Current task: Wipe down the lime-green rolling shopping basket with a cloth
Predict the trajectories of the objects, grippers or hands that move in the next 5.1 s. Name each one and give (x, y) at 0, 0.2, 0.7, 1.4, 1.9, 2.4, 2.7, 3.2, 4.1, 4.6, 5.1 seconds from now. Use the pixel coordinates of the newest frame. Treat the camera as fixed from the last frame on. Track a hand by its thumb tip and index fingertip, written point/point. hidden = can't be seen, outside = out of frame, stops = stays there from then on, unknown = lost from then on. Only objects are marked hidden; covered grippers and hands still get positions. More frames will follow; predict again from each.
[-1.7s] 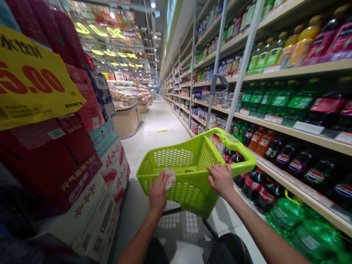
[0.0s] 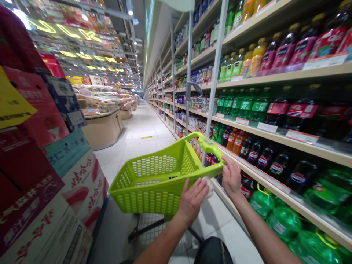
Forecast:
lime-green rolling shopping basket: (164, 180) (164, 179) (162, 180) (163, 180) (163, 180) (164, 178) (167, 178) (170, 176) (171, 177) (170, 175) (169, 174)
small whitish cloth: (207, 188) (215, 171) (218, 178) (212, 163) (216, 160) (212, 162) (212, 163) (202, 161) (177, 175) (163, 179) (164, 177)
left hand: (203, 193)/(209, 186) (210, 183)/(215, 177) (216, 183)/(221, 177) (169, 187)/(167, 175) (170, 188)/(168, 177) (175, 189)/(171, 177) (177, 190)/(173, 176) (167, 196)/(165, 177) (147, 204)/(145, 184) (149, 189)/(149, 178) (155, 184)/(161, 176)
right hand: (225, 166)/(220, 158) (229, 165)/(226, 156) (228, 172)/(226, 162) (215, 165)/(213, 158) (216, 165)/(213, 153) (210, 164)/(210, 160) (211, 164)/(207, 158) (199, 166)/(196, 161) (179, 177)/(174, 172) (167, 183)/(163, 174) (179, 185)/(174, 169)

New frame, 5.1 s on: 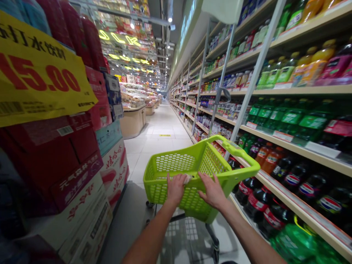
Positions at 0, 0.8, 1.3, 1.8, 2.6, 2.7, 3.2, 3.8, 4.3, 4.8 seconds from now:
small whitish cloth: (186, 179) (160, 179) (159, 178) (164, 179) (172, 180) (168, 179) (166, 180) (175, 181) (181, 183) (187, 182)
left hand: (178, 184)/(184, 177) (153, 187)/(160, 177) (158, 185)/(162, 176) (152, 181)/(156, 174) (169, 184)/(175, 176) (168, 184)/(174, 176) (167, 186)/(171, 176) (170, 187)/(176, 178) (173, 188)/(181, 179) (180, 188)/(184, 176)
right hand: (202, 191)/(198, 173) (204, 186)/(203, 176) (203, 187)/(201, 177) (215, 185)/(213, 174) (225, 184)/(224, 173) (225, 184)/(224, 173) (226, 185)/(224, 174) (225, 185)/(223, 175) (225, 185)/(223, 176) (212, 187)/(207, 177)

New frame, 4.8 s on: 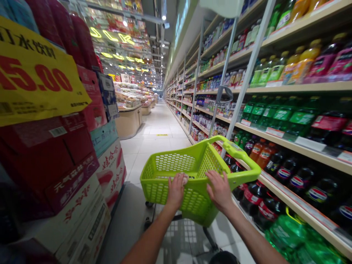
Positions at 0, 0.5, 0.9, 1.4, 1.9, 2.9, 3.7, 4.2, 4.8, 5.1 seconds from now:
lime-green rolling shopping basket: (191, 178) (188, 177) (189, 178) (186, 175) (187, 171) (186, 174) (188, 174) (189, 174) (188, 172) (187, 172)
small whitish cloth: (184, 180) (208, 176) (230, 172) (247, 169) (224, 173) (193, 187) (151, 185) (170, 195) (191, 185) (196, 192)
left hand: (177, 185)/(181, 174) (167, 199)/(168, 178) (171, 201)/(171, 179) (172, 195)/(172, 176) (176, 193)/(175, 174) (163, 195)/(163, 176) (138, 195)/(141, 172) (145, 195)/(152, 179) (162, 191)/(167, 176) (169, 192)/(174, 177)
right hand: (208, 183)/(203, 173) (174, 182)/(172, 178) (228, 176)/(223, 170) (247, 179)/(241, 172) (225, 183)/(220, 178) (194, 194)/(188, 188) (151, 197)/(146, 194) (174, 197)/(168, 195) (195, 193)/(188, 187) (200, 193)/(194, 187)

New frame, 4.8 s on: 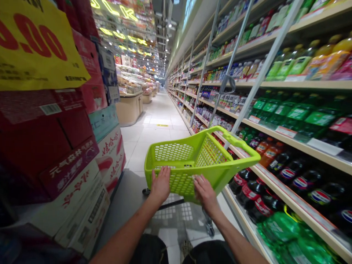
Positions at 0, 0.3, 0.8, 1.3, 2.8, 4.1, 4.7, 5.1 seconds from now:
lime-green rolling shopping basket: (193, 166) (191, 165) (191, 165) (189, 165) (192, 166) (192, 162) stops
small whitish cloth: (195, 179) (200, 186) (218, 179) (217, 169) (221, 159) (203, 160) (192, 174) (202, 178)
left hand: (165, 183)/(170, 168) (173, 184)/(178, 169) (175, 184)/(181, 169) (175, 183)/(180, 169) (166, 184)/(169, 167) (164, 190)/(165, 172) (173, 195)/(179, 177) (169, 188)/(175, 172)
right hand: (198, 187)/(192, 181) (204, 187)/(198, 181) (224, 184)/(219, 177) (226, 163)/(219, 156) (222, 166)/(217, 160) (205, 167)/(198, 161) (197, 181)/(189, 174) (205, 181)/(203, 174)

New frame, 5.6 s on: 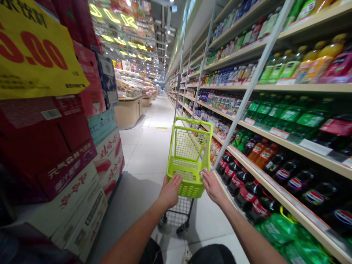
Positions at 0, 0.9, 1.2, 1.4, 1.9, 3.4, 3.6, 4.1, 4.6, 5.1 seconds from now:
small whitish cloth: (203, 175) (193, 179) (175, 176) (197, 176) (206, 174) (196, 176) (186, 181) (191, 186) (171, 205) (174, 192)
left hand: (175, 195)/(181, 178) (158, 195)/(165, 179) (160, 193)/(167, 175) (166, 190)/(174, 174) (171, 191)/(177, 176) (169, 195)/(177, 178) (171, 190)/(176, 171) (188, 192)/(188, 190) (172, 197)/(172, 203) (160, 189)/(162, 182)
right hand: (204, 182)/(200, 174) (193, 186)/(188, 177) (181, 187)/(175, 178) (198, 187)/(191, 177) (207, 186)/(201, 176) (199, 187)/(193, 178) (189, 192)/(182, 180) (192, 188)/(189, 179) (174, 208)/(170, 195) (173, 200)/(168, 198)

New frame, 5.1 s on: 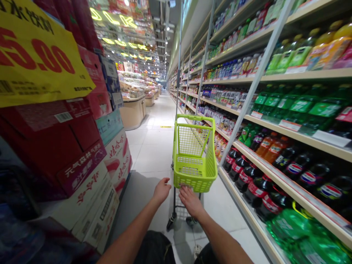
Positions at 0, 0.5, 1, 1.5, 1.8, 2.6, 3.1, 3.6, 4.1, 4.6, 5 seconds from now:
small whitish cloth: (182, 188) (195, 183) (205, 182) (215, 179) (211, 185) (204, 170) (210, 171) (200, 173) (193, 176) (186, 179) (211, 184)
left hand: (168, 186)/(170, 178) (179, 188)/(185, 175) (179, 191)/(184, 175) (179, 193)/(184, 175) (180, 192)/(185, 175) (179, 190)/(183, 174) (183, 192)/(184, 175) (185, 195)/(185, 177) (195, 181)/(197, 179) (188, 180)/(186, 180) (208, 191)/(210, 187)
right hand: (181, 196)/(176, 193) (195, 195)/(189, 190) (207, 194)/(201, 189) (218, 189)/(213, 179) (217, 193)/(211, 181) (204, 178)/(199, 172) (207, 181)/(201, 175) (205, 184)/(199, 173) (207, 189)/(203, 172) (201, 183)/(200, 175) (218, 180)/(216, 176)

